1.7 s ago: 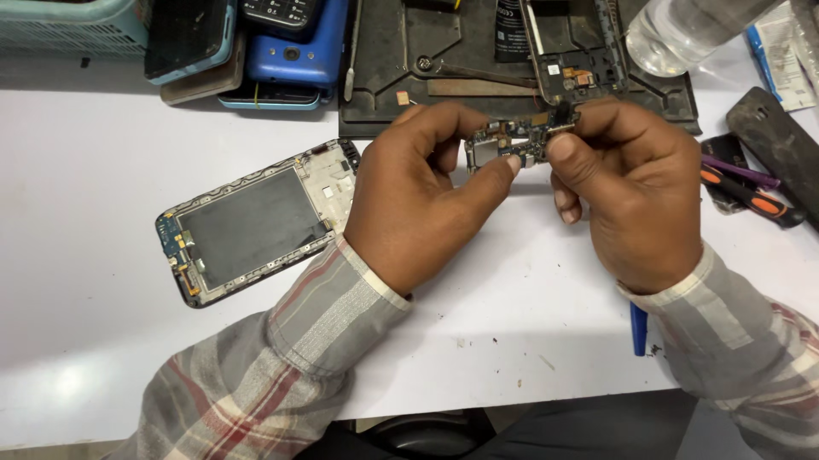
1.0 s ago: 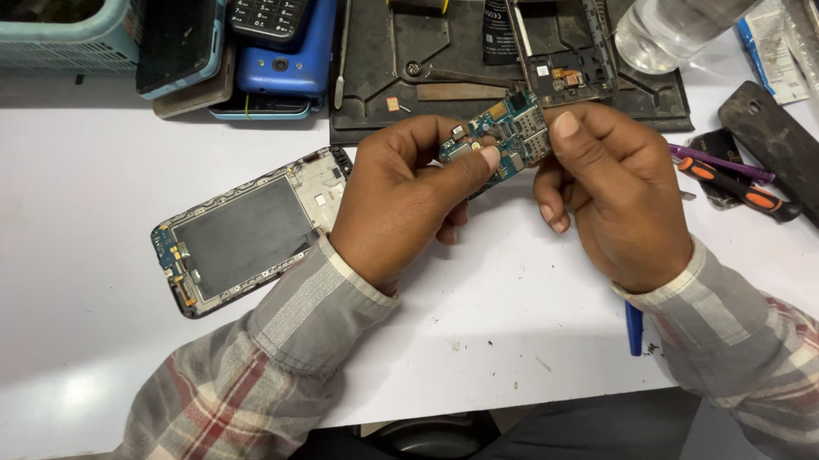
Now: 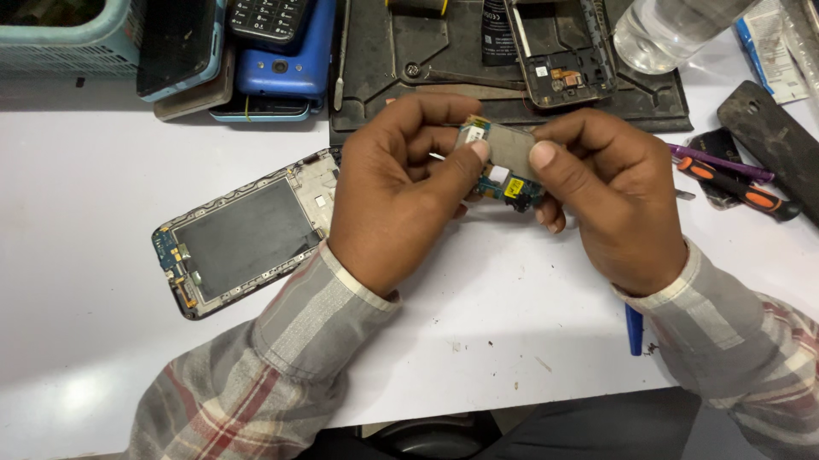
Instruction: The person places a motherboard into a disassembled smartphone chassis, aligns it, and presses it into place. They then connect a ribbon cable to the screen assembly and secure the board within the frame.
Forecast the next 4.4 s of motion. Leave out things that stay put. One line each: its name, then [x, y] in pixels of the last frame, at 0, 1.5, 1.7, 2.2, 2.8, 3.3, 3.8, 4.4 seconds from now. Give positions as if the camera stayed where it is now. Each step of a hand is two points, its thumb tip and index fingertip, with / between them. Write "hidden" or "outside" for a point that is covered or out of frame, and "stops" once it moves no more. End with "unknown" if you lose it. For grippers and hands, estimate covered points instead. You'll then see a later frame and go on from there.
blue-green phone motherboard: [502, 164] [530, 152] [526, 160] [510, 161] [571, 181] [579, 203] [522, 171] [448, 176]
open smartphone chassis with screen assembly: [253, 231] [253, 231] [253, 231] [253, 231] [253, 231] [351, 268] [410, 240] [410, 240]
left hand: [480, 150]/[473, 111] [522, 170]/[513, 115] [513, 167]/[508, 131] [495, 176]/[481, 117] [404, 207]/[350, 170] [417, 333]/[396, 238] [482, 176]/[474, 128] [423, 171]/[445, 135]
right hand: [546, 152]/[533, 153] [558, 157]/[561, 145] [554, 160]/[550, 150] [544, 162]/[543, 146] [617, 174]/[614, 155] [629, 191]/[615, 178] [568, 172]/[568, 157] [481, 232]/[486, 105]

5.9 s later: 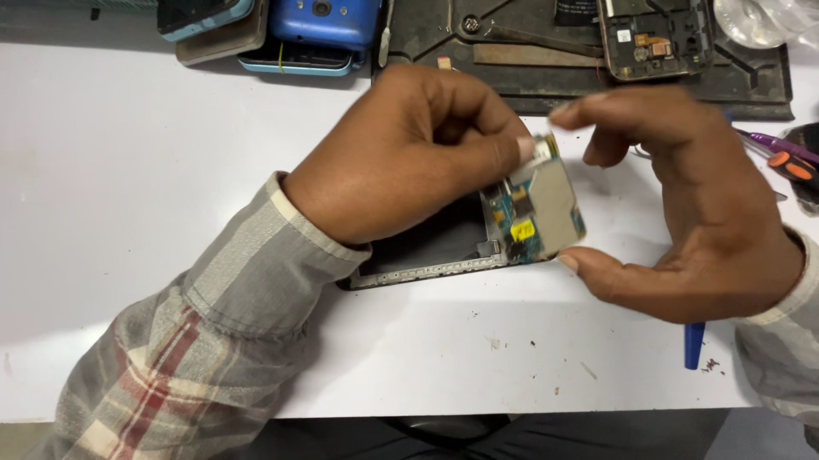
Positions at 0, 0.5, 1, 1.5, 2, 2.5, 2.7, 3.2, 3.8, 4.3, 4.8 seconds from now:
blue-green phone motherboard: [535, 202] [579, 140] [555, 138] [556, 148] [527, 213] [557, 175] [586, 156] [604, 144] [604, 152] [608, 153] [600, 157]
left hand: [524, 148]/[515, 159] [521, 161]/[507, 143] [526, 160]/[516, 155] [530, 167]/[509, 165] [434, 192]/[427, 150] [463, 200]/[465, 159] [483, 201]/[481, 154] [527, 172]/[505, 177] [495, 184]/[513, 177] [498, 174]/[516, 160] [527, 171]/[522, 171]
right hand: [572, 256]/[598, 106] [644, 127]/[640, 80] [596, 160]/[621, 49] [557, 222]/[612, 61] [555, 267]/[544, 120] [581, 217]/[584, 106] [654, 161]/[563, 136] [696, 102]/[553, 131] [703, 114]/[566, 150] [708, 125]/[568, 150] [699, 116]/[578, 158]

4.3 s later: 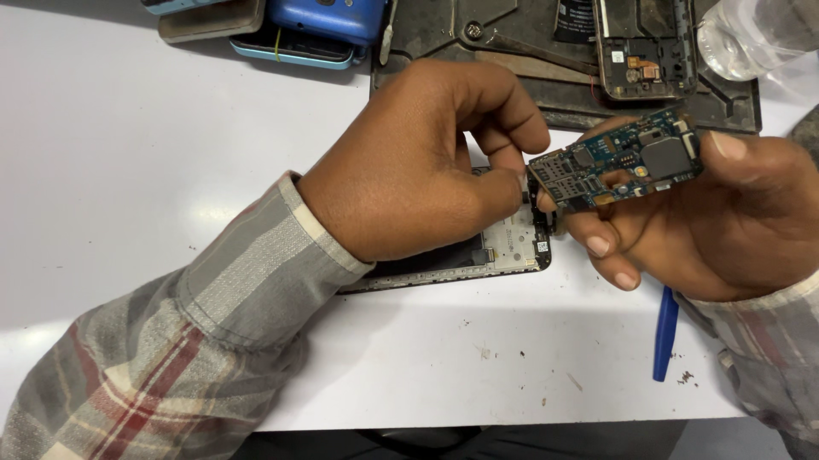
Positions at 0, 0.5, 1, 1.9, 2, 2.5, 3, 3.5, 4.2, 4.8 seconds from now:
blue-green phone motherboard: [614, 161] [609, 164] [608, 163] [622, 163] [622, 171] [585, 178] [555, 183] [595, 167] [609, 182] [609, 193]
left hand: [508, 174]/[527, 161] [540, 172]/[534, 172] [544, 169]/[538, 166] [546, 165]/[545, 161] [548, 168]/[550, 163] [531, 126]/[532, 123] [537, 162]/[524, 176] [554, 162]/[542, 156] [559, 172]/[546, 181] [563, 182]/[547, 189]
right hand: [712, 140]/[575, 156] [700, 132]/[583, 165] [700, 134]/[573, 179] [729, 161]/[577, 173] [728, 182]/[577, 184] [612, 236]/[603, 155] [560, 256]/[585, 152] [620, 234]/[628, 116] [577, 267]/[625, 104] [576, 274]/[632, 101]

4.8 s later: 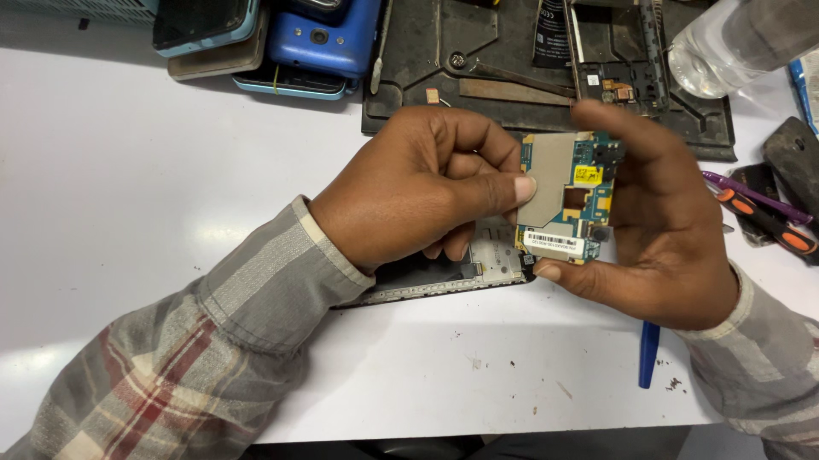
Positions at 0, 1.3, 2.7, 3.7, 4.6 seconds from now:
blue-green phone motherboard: [567, 197] [563, 140] [489, 247] [453, 240] [447, 234]
left hand: [526, 187]/[515, 195] [527, 181]/[514, 180] [443, 242]/[428, 208] [405, 241]/[399, 208] [407, 234]/[400, 193]
right hand: [545, 271]/[581, 118] [558, 229]/[602, 104] [521, 292]/[508, 174] [486, 287]/[471, 164] [475, 283]/[460, 155]

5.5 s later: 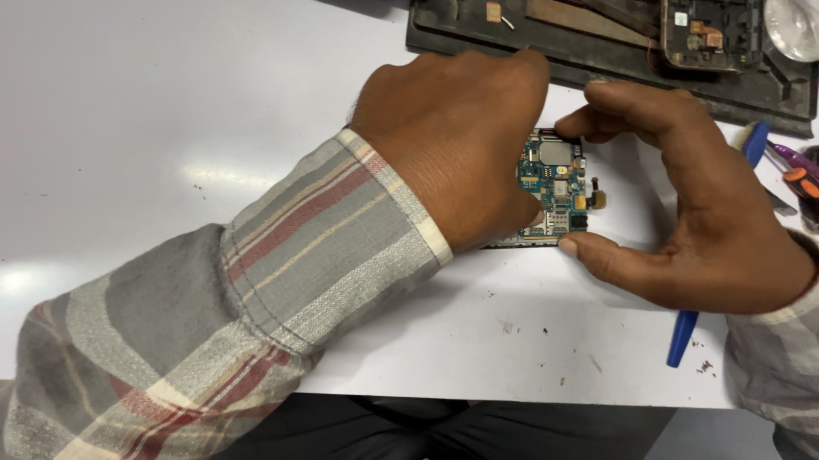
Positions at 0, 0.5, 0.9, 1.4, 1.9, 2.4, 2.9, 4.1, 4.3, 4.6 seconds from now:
blue-green phone motherboard: [553, 188] [568, 199] [547, 191] [508, 195] [561, 203] [546, 174] [579, 209] [605, 213] [616, 221] [653, 196]
left hand: [514, 209]/[499, 127] [512, 198]/[503, 146] [503, 200]/[487, 130] [489, 207]/[474, 138] [519, 202]/[503, 132] [513, 198]/[496, 133] [540, 195]/[519, 128] [548, 194]/[528, 131] [580, 205]/[550, 139] [605, 239]/[641, 118]
right hand: [576, 245]/[595, 90] [600, 253]/[592, 147] [577, 257]/[539, 235] [522, 259]/[496, 232] [591, 261]/[552, 237] [562, 251]/[532, 220] [605, 249]/[626, 152] [619, 242]/[637, 164] [639, 212]/[649, 166] [679, 187]/[689, 123]

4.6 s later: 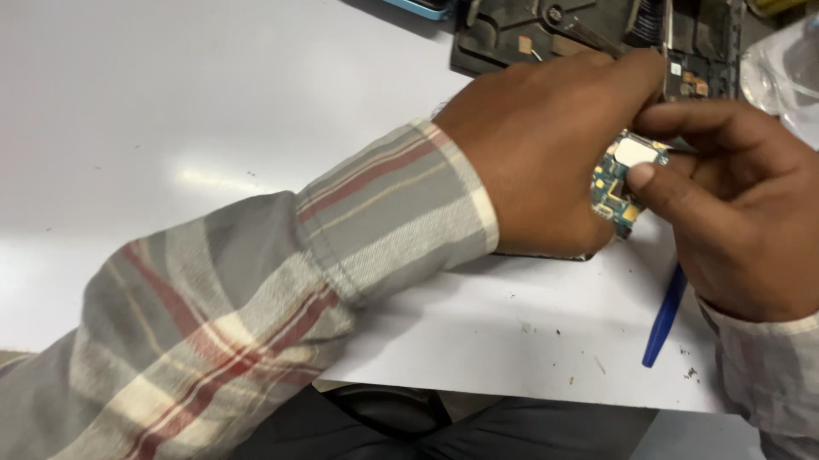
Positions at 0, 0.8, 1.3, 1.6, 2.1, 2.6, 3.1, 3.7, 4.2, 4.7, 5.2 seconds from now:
blue-green phone motherboard: [627, 181] [632, 210] [574, 189] [545, 197] [548, 192] [569, 184] [565, 182] stops
left hand: [585, 219]/[619, 112] [599, 258]/[707, 97] [550, 247]/[612, 131] [527, 255]/[570, 138] [532, 251]/[576, 130] [549, 246]/[594, 124] [553, 238]/[582, 125] [545, 247]/[575, 131] stops
right hand: [648, 174]/[657, 122] [665, 202]/[694, 119] [591, 257]/[600, 197] [592, 284]/[575, 256] [568, 291]/[546, 251] [579, 297]/[554, 239] [581, 283]/[560, 231] [575, 278]/[564, 237] [574, 281]/[575, 233] [557, 291]/[551, 237] [553, 293]/[548, 235]

